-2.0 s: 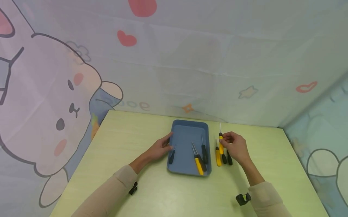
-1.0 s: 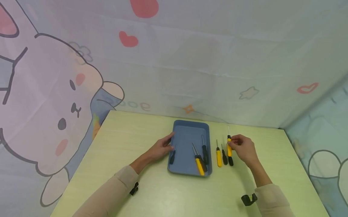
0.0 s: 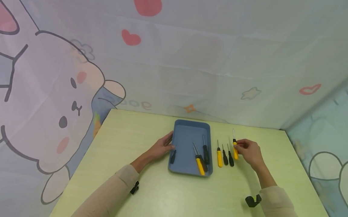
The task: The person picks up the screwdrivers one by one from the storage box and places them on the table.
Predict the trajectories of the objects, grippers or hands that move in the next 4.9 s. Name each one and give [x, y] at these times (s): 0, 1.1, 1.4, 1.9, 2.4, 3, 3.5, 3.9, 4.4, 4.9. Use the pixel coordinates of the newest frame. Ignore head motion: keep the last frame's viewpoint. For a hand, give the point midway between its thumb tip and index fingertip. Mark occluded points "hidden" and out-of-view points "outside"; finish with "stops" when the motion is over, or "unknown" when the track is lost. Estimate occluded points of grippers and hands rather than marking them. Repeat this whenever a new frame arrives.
yellow-handled screwdriver: [235, 148] [236, 154] [237, 155] stops
right hand: [230, 142] [231, 149] [231, 150] [231, 151] [231, 152] [231, 152] [232, 152] [233, 152] [232, 149] [228, 146]

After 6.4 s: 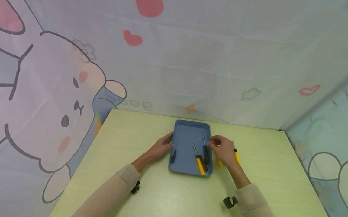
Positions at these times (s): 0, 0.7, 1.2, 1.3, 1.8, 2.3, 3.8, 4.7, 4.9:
right hand: [206, 139] [199, 140] [193, 142] [192, 142] [188, 143] [184, 145] [174, 151] stops

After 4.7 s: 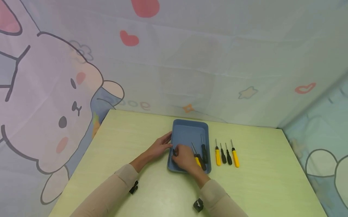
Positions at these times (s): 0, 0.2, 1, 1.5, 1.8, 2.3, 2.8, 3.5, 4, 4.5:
small black screwdriver: [174, 153] [174, 152] [174, 152] [175, 151] [175, 151] [179, 149] [184, 146] [190, 145] [193, 144] [197, 142]
right hand: [173, 152] [173, 152] [173, 151] [174, 150] [174, 150] [177, 147] [182, 143] [188, 143] [190, 142] [193, 140]

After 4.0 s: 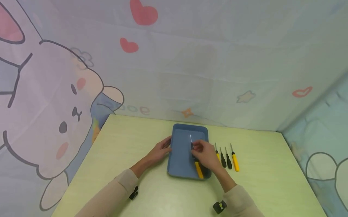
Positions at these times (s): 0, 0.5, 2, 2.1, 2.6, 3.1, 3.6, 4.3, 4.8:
small black screwdriver: [192, 148] [196, 146] [211, 145] [213, 145] [218, 146] [223, 146] [227, 146] [231, 146] [235, 147]
right hand: [190, 146] [193, 144] [208, 143] [209, 143] [214, 145] [218, 144] [222, 143] [226, 143] [229, 144]

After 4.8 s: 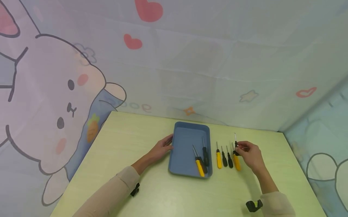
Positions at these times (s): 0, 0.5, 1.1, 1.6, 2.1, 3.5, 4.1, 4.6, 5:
small black screwdriver: [237, 146] [239, 149] [241, 153] [241, 157] [241, 158] stops
right hand: [231, 143] [233, 146] [235, 149] [236, 152] [236, 154] [236, 153] [230, 143] [223, 142] [218, 140]

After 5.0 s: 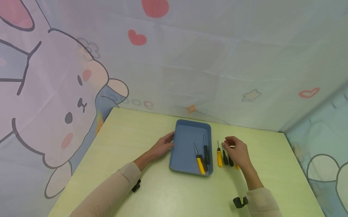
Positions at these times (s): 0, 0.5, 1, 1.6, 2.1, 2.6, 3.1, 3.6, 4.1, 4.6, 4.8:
right hand: [219, 139] [215, 137] [212, 138] [207, 137] stops

